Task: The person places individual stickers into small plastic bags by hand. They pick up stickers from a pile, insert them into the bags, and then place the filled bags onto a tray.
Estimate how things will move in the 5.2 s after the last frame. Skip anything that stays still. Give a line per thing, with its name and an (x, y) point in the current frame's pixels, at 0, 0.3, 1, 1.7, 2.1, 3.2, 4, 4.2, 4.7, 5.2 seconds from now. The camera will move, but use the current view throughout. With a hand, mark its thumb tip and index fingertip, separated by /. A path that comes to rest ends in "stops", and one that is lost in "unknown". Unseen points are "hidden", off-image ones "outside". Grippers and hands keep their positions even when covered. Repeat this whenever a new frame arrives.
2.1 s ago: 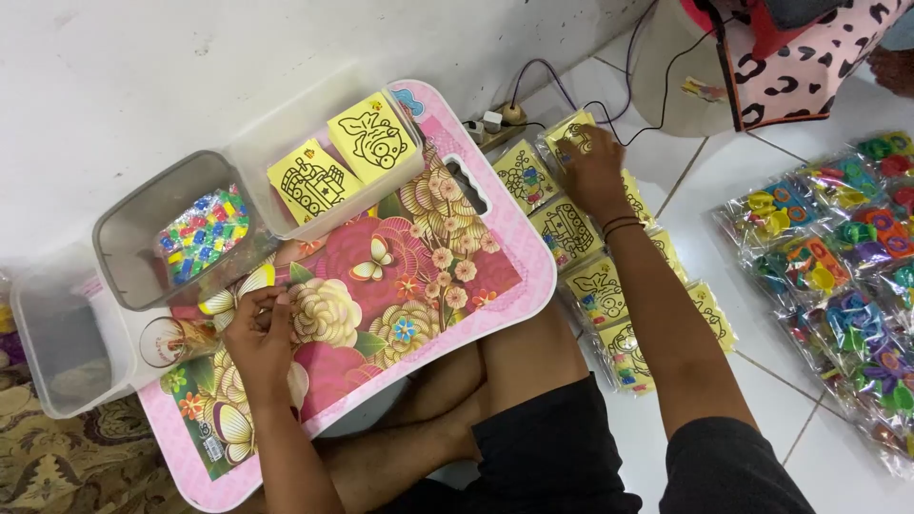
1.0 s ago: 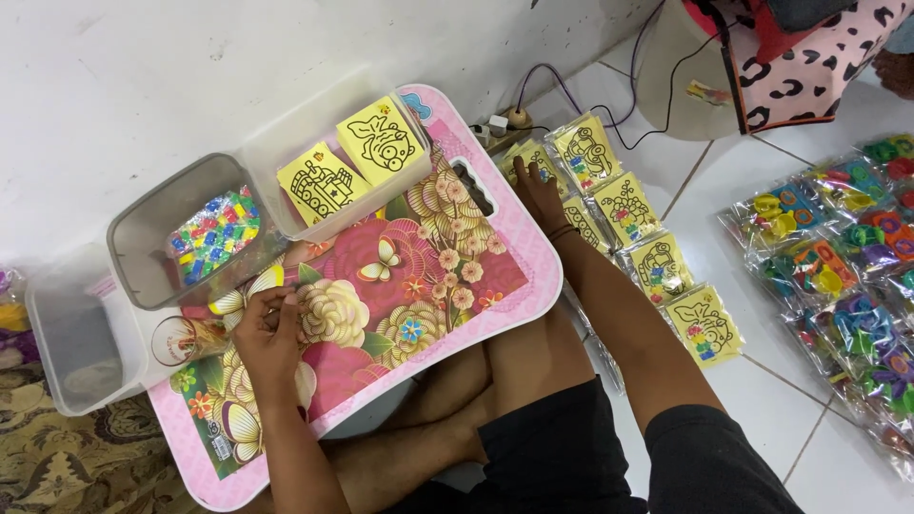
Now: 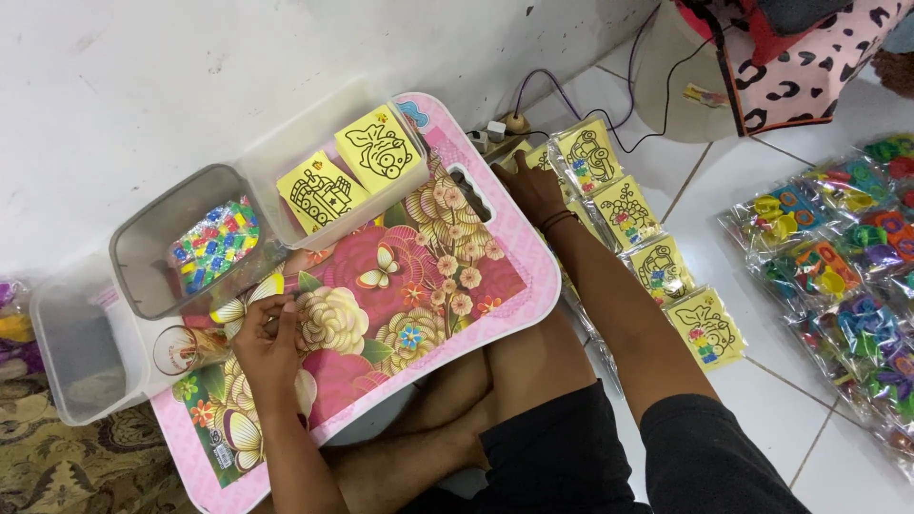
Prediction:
small clear plastic bag: hidden hidden hidden hidden hidden hidden hidden hidden (160, 319) (22, 337)
left hand: (287, 303)/(289, 297) (287, 306)/(288, 300) (287, 307)/(287, 301) (299, 304)/(299, 297) (298, 304)/(299, 299) (308, 297)/(310, 288) (286, 321)/(286, 312) (285, 324)/(287, 337) (281, 324)/(281, 331) (280, 325)/(276, 310)
right hand: (509, 184)/(492, 166) (519, 174)/(503, 148) (540, 185)/(504, 158) (587, 215)/(559, 204) (589, 249)/(559, 228) (478, 166)/(449, 143) (128, 331)/(108, 328) (151, 349)/(145, 343) (176, 315)/(159, 316) (102, 351)/(97, 343)

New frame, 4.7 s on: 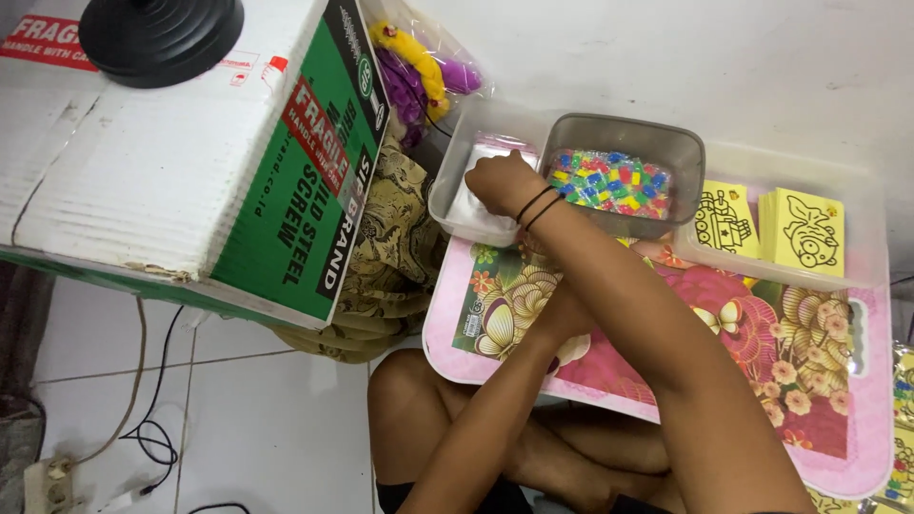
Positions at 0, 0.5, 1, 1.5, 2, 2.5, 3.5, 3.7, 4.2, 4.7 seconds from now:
yellow fish picture card: (810, 233) (810, 233) (810, 233) (810, 233) (810, 233) (810, 233) (810, 233) (810, 233) (774, 216) (809, 240)
small clear plastic bag: (486, 193) (600, 181) (641, 306) (635, 313) (635, 309) (638, 312) (637, 326) (641, 316) (638, 312) (622, 313)
left hand: (608, 291)/(601, 296) (614, 293)/(624, 282) (609, 282)/(625, 285) (622, 292)/(617, 286) (616, 292)/(621, 282) (621, 298)/(624, 293) (620, 304)/(612, 307) (621, 307)/(613, 306) (625, 306)/(615, 305) (617, 300)/(609, 301)
right hand: (497, 200)/(487, 191) (634, 238)/(629, 228) (663, 359)/(646, 349) (646, 367)/(634, 357) (664, 305)/(698, 261) (682, 299)/(712, 267) (705, 310)/(702, 301) (746, 295)/(731, 301) (746, 248)/(776, 235) (864, 251)/(854, 243)

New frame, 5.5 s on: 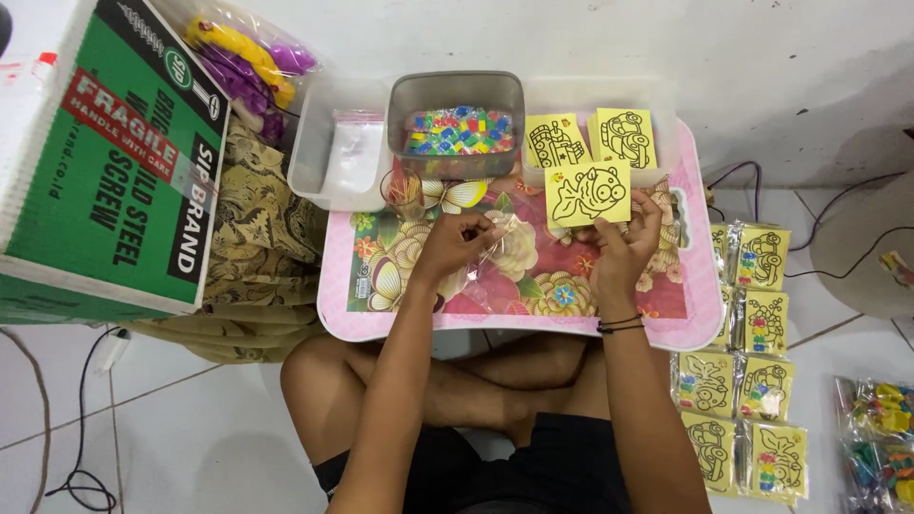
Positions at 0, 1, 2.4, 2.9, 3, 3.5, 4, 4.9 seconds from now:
yellow fish picture card: (587, 194) (595, 207) (559, 230) (540, 237) (532, 244) (539, 216) (521, 223) (509, 232)
small clear plastic bag: (500, 256) (506, 256) (494, 258) (502, 251) (502, 254) (518, 225) (528, 224) (527, 232)
left hand: (497, 236)/(494, 240) (492, 239)/(489, 243) (498, 244)/(493, 249) (495, 235)/(498, 240) (495, 237)/(500, 242) (481, 212)/(494, 182) (489, 230)/(492, 221) (486, 234)/(487, 234)
right hand: (599, 217)/(635, 192) (619, 213)/(629, 198) (585, 213)/(603, 197) (554, 235)/(568, 200) (539, 245)/(555, 211) (581, 211)/(589, 198) (568, 224)/(565, 216) (560, 237)/(558, 204)

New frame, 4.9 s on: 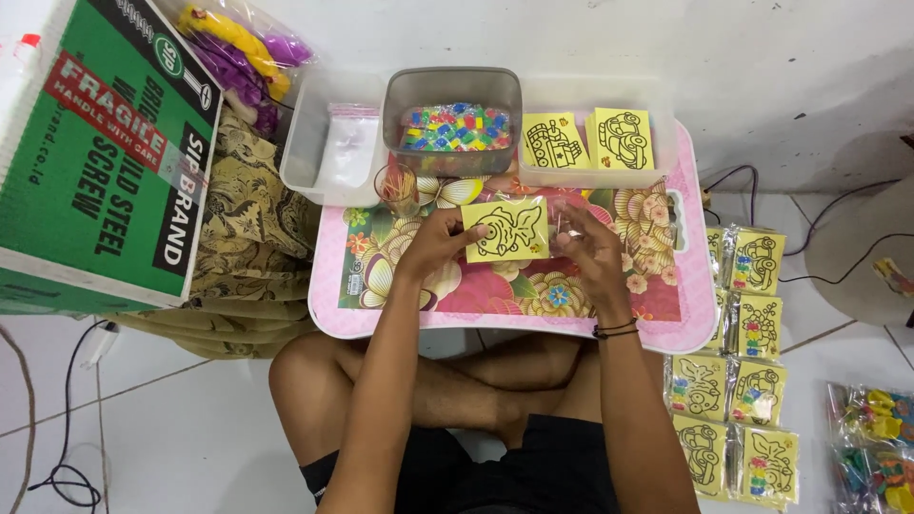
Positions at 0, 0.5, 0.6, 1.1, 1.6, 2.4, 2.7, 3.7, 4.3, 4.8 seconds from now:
yellow fish picture card: (506, 230) (506, 230) (509, 228) (507, 230) (507, 235) (513, 243) (512, 242) (489, 224) (493, 220) (469, 232)
small clear plastic bag: (523, 230) (526, 231) (529, 228) (527, 231) (528, 237) (532, 245) (530, 245) (512, 225) (512, 222) (472, 232)
left hand: (482, 232)/(483, 232) (485, 225)/(485, 223) (485, 228)/(485, 225) (484, 224)/(488, 221) (482, 229)/(488, 219) (489, 237)/(497, 226) (489, 236)/(496, 226) (467, 220)/(468, 219) (468, 218)/(467, 221) (469, 220)/(473, 214)
right hand: (556, 236)/(555, 202) (576, 228)/(552, 214) (571, 235)/(558, 201) (551, 239)/(555, 204) (566, 223)/(559, 208) (557, 229)/(556, 232) (559, 225)/(558, 239) (602, 198)/(597, 189) (454, 117)/(447, 109) (359, 140)/(357, 133)

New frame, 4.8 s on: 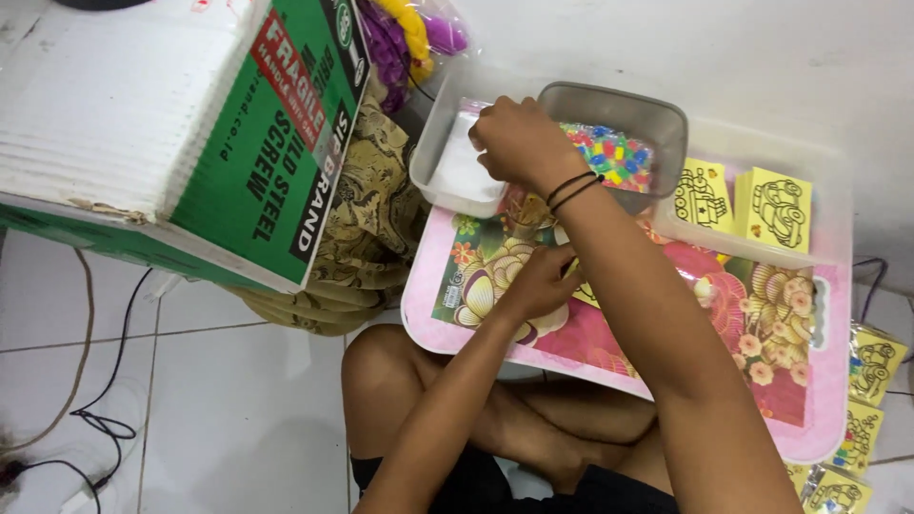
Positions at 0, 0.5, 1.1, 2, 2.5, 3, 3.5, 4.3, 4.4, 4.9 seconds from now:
yellow fish picture card: (583, 283) (608, 274) (607, 280) (605, 277) (600, 274) (599, 290) (599, 306) (602, 307) (606, 309) (612, 305)
small clear plastic bag: (586, 284) (624, 279) (623, 286) (629, 285) (628, 283) (624, 296) (624, 311) (625, 314) (629, 315) (634, 312)
strip of colorful paint pots: hidden hidden hidden (651, 140) (742, 285) (669, 299) (631, 291) (607, 287) (609, 285) (611, 281)
left hand: (588, 271)/(590, 264) (592, 264)/(589, 260) (592, 268)/(585, 276) (586, 263)/(576, 270) (581, 261)/(580, 258) (577, 276)/(577, 269) (577, 292)/(578, 284) (582, 289)/(580, 302) (578, 287)/(576, 300) (582, 282)/(567, 305)
right hand: (489, 157)/(488, 148) (575, 161)/(561, 134) (568, 160)/(572, 158) (626, 137)/(617, 115) (736, 286)/(739, 275) (670, 305)/(679, 280) (624, 308)/(645, 269) (622, 295)/(628, 288) (623, 295)/(627, 293) (630, 291)/(636, 286)

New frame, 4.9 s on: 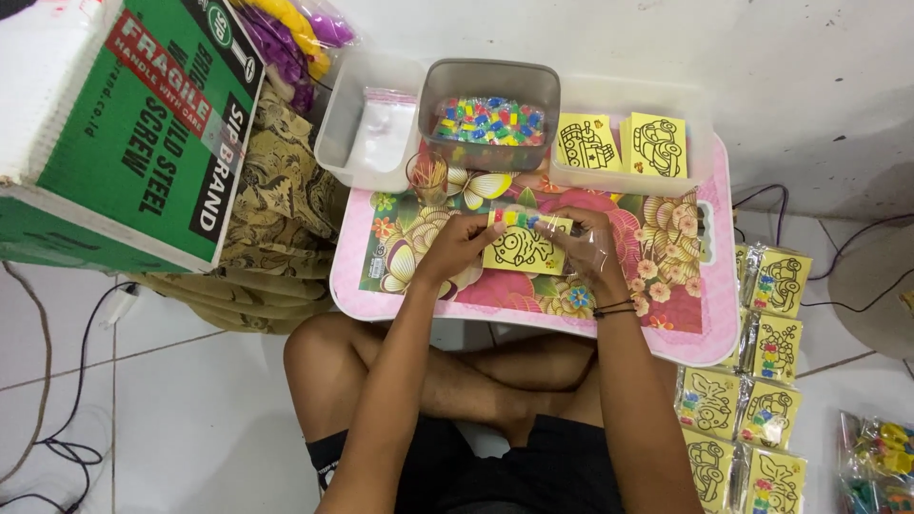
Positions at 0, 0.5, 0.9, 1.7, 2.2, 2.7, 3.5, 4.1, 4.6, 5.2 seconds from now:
yellow fish picture card: (526, 241) (529, 243) (521, 232) (515, 225) (503, 241) (504, 231) (515, 226) stops
small clear plastic bag: (546, 244) (549, 246) (542, 233) (539, 224) (510, 242) (508, 235) (532, 228) stops
strip of colorful paint pots: (521, 220) (515, 219) (506, 209) (501, 203) hidden hidden (504, 201) stops
thin wooden stick: hidden hidden hidden hidden hidden hidden (445, 147) (615, 221) (578, 229) (537, 217)
left hand: (497, 227)/(489, 250) (503, 228)/(482, 253) (496, 218)/(488, 243) (484, 214)/(491, 227) (491, 220)/(500, 227) (487, 223)/(481, 239) (491, 212)/(494, 228) (482, 208)/(483, 227) (487, 214)/(490, 233) (499, 231)/(499, 221)
right hand: (536, 224)/(542, 220) (544, 218)/(549, 218) (632, 189)/(604, 199) (656, 195)/(638, 190) (462, 185)/(439, 166) (449, 190)/(450, 185) (461, 148)/(459, 144) (624, 231)/(625, 218) (551, 240)/(551, 231) (537, 234)/(538, 225)

